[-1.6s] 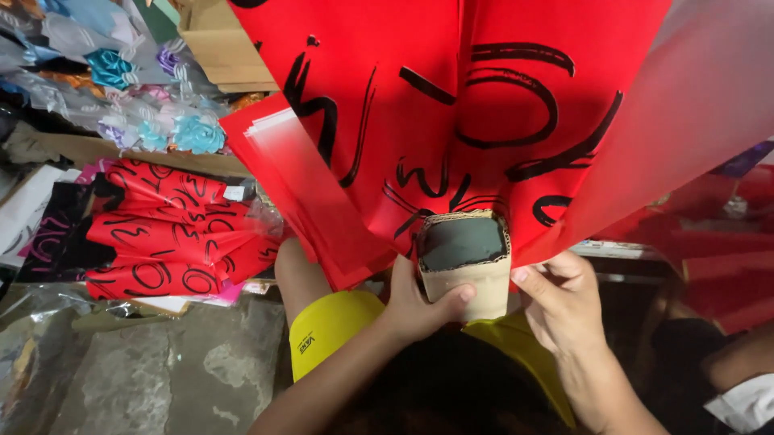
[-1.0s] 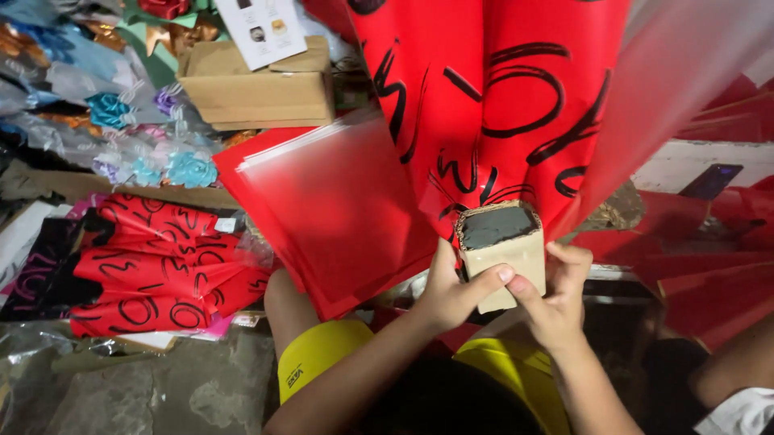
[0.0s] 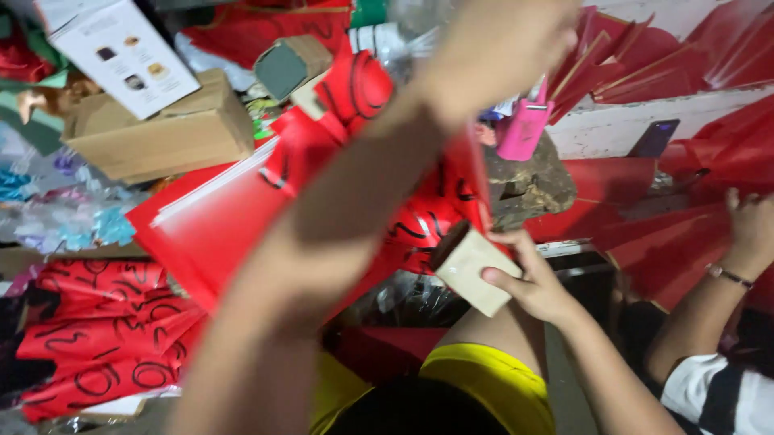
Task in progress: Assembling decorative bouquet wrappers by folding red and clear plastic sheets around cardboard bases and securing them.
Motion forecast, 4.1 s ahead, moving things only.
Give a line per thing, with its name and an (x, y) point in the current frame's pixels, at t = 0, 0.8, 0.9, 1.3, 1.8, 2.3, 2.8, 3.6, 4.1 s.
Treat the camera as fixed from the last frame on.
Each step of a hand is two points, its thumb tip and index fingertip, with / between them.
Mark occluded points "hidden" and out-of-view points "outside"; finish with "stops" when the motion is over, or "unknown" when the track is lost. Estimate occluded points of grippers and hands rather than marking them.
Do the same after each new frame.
red printed bouquet wrapper with cardboard base: (417, 199) (413, 154) (406, 153) (393, 157) (429, 153) (415, 203) (430, 188) (435, 185) (345, 241)
left hand: (576, 41)/(560, 46) (522, 261)/(499, 263) (470, 282)/(462, 286) (414, 276)/(411, 282) (455, 260)/(446, 241) (496, 184)/(494, 159) (430, 222)/(432, 208) (445, 121)/(455, 117) (441, 107)/(448, 113)
right hand: (487, 275)/(491, 241) (487, 244)/(489, 221) (483, 242)/(488, 209) (477, 242)/(482, 209) (523, 259)/(532, 217) (528, 321)/(532, 279) (557, 316)/(566, 272) (550, 318)/(558, 268) (498, 379)/(502, 308)

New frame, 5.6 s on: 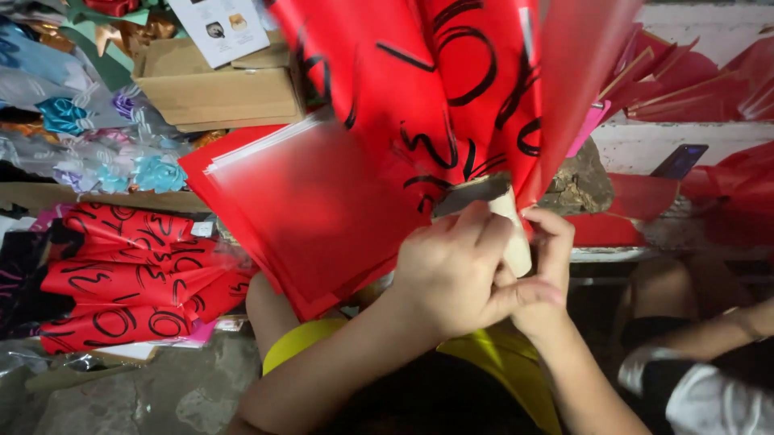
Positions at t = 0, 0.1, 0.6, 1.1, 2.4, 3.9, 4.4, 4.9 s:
red printed bouquet wrapper with cardboard base: (466, 121) (483, 118) (462, 143) (452, 148) (432, 91) (528, 97) (529, 83) (522, 83)
frosted red-to-clear plastic sheet: (314, 205) (314, 205) (314, 205) (314, 205) (314, 205) (328, 187) (323, 181) (341, 183)
left hand: (533, 279)/(503, 236) (543, 303)/(530, 233) (448, 272)/(395, 219) (427, 278)/(386, 228) (329, 281)/(326, 260) (323, 234)/(321, 227) (329, 225)/(328, 214) (364, 223)/(369, 195)
right hand: (495, 262)/(537, 218) (494, 264)/(549, 221) (497, 252)/(501, 242) (487, 241)/(491, 243) (451, 131)/(463, 119) (487, 154)/(537, 120) (490, 150)/(511, 129) (394, 220)/(413, 185)

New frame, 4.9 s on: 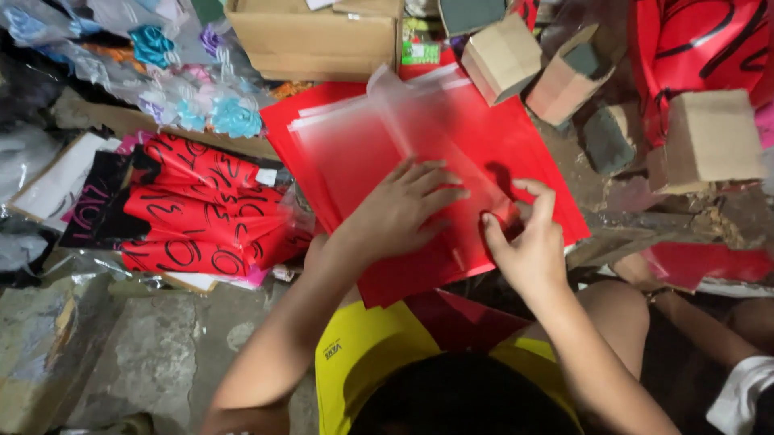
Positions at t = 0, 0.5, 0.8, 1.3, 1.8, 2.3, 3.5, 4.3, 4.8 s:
frosted red-to-clear plastic sheet: (429, 169) (414, 166) (415, 164) (430, 175) (440, 168) (473, 112) (526, 298) (542, 266) (546, 269)
left hand: (450, 221)/(461, 190) (438, 217)/(445, 197) (437, 231)/(446, 203) (417, 194)/(434, 174) (418, 141)/(425, 142) (454, 208)/(430, 165) (487, 326)/(474, 292) (485, 341)/(471, 276) (457, 319)/(457, 311)
right hand: (482, 221)/(515, 186) (453, 249)/(466, 211) (461, 254)/(467, 218) (473, 239)/(475, 237) (466, 228)/(497, 200) (505, 186)/(512, 183) (597, 244)/(623, 208) (593, 190)/(595, 179) (604, 183)/(620, 170)

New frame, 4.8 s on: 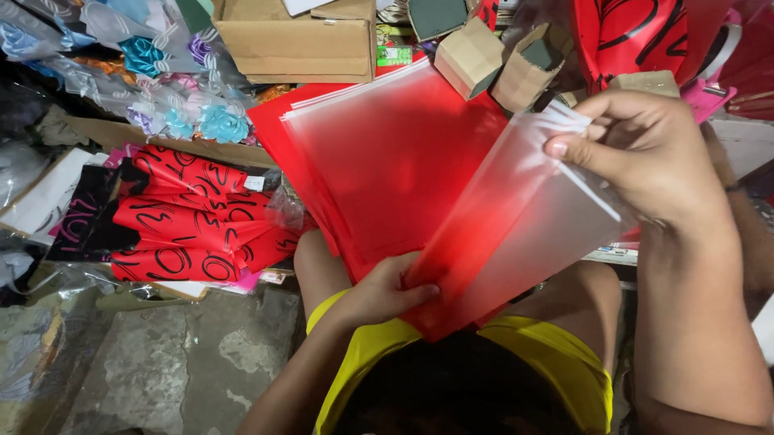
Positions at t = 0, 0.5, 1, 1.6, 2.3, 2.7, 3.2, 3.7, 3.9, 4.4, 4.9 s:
red printed bouquet wrapper with cardboard base: (637, 48) (648, 46) (647, 59) (630, 132) (491, 173) (497, 179) (491, 174) (510, 165) (523, 158) (589, 134) (637, 105)
frosted red-to-clear plastic sheet: (508, 224) (477, 199) (441, 180) (413, 172) (385, 162) (396, 156) (392, 161) (424, 154) (439, 150) (466, 96) (503, 42)
left hand: (439, 287)/(439, 281) (428, 268)/(428, 264) (423, 259)/(419, 262) (421, 251)/(419, 249) (436, 250)/(434, 243) (436, 250)/(432, 242) (439, 244)/(435, 238) (466, 252)/(454, 229) (468, 259)/(457, 236) (520, 234)/(520, 220) (541, 205)/(538, 188)
right hand: (551, 145)/(563, 133) (661, 59)/(727, 66) (656, 100)/(645, 104) (588, 240)/(573, 211) (509, 280)/(496, 267) (499, 271)/(489, 267) (486, 271)/(485, 260) (496, 252)/(507, 239) (506, 253)/(516, 239) (549, 248)/(561, 225) (580, 218)/(592, 192)

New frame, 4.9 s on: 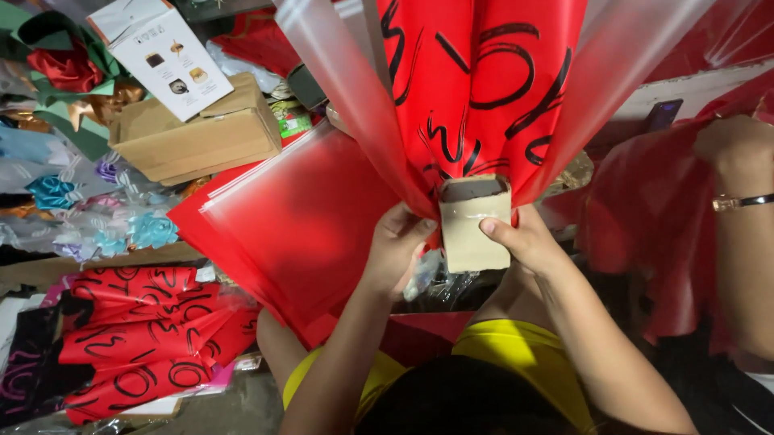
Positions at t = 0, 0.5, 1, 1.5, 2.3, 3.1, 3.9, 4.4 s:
red printed bouquet wrapper with cardboard base: (478, 121) (476, 107) (494, 97) (548, 99) (548, 111) (550, 111) (552, 118) (560, 130)
frosted red-to-clear plastic sheet: (357, 103) (368, 92) (372, 78) (425, 58) (454, 83) (456, 86) (453, 77) (468, 96)
left hand: (439, 221)/(432, 208) (437, 194)/(433, 185) (447, 195)/(440, 191) (483, 207)/(478, 199) (481, 206)/(484, 201) (490, 206)/(483, 199) (495, 215)/(488, 205) (531, 255)/(492, 217)
right hand: (469, 223)/(474, 198) (469, 198)/(475, 179) (478, 196)/(486, 176) (514, 202)/(526, 183) (519, 208)/(528, 185) (517, 206)/(529, 192) (517, 212)/(529, 194) (533, 221)/(534, 202)

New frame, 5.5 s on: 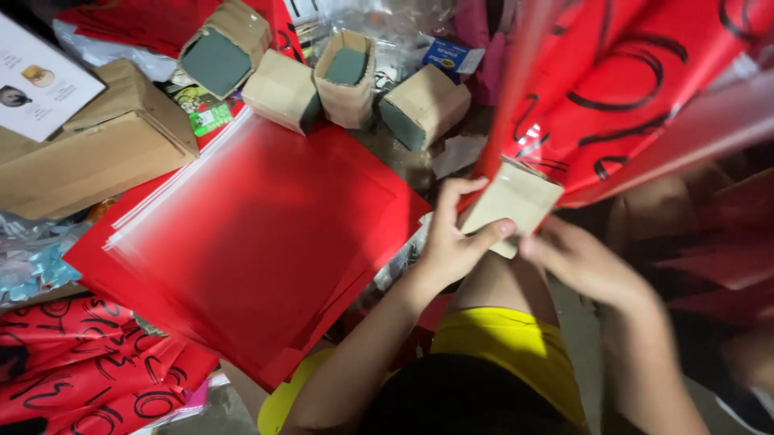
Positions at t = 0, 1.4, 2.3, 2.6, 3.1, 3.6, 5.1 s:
red printed bouquet wrapper with cardboard base: (580, 121) (634, 132) (691, 140) (691, 137) (676, 137) (675, 134) (707, 241)
frosted red-to-clear plastic sheet: (520, 79) (623, 48) (703, 76) (688, 67) (665, 70) (638, 62) (742, 126)
left hand: (509, 227)/(482, 186) (531, 225)/(513, 191) (565, 222)/(560, 175) (571, 222)/(558, 176) (568, 220)/(553, 173) (555, 219)/(542, 174) (555, 298)/(555, 240)
right hand: (517, 240)/(517, 246) (539, 31)/(533, 60) (602, 234)/(597, 238) (605, 219)/(612, 218) (603, 221)/(644, 234) (595, 218)/(647, 230) (507, 58)/(517, 68)

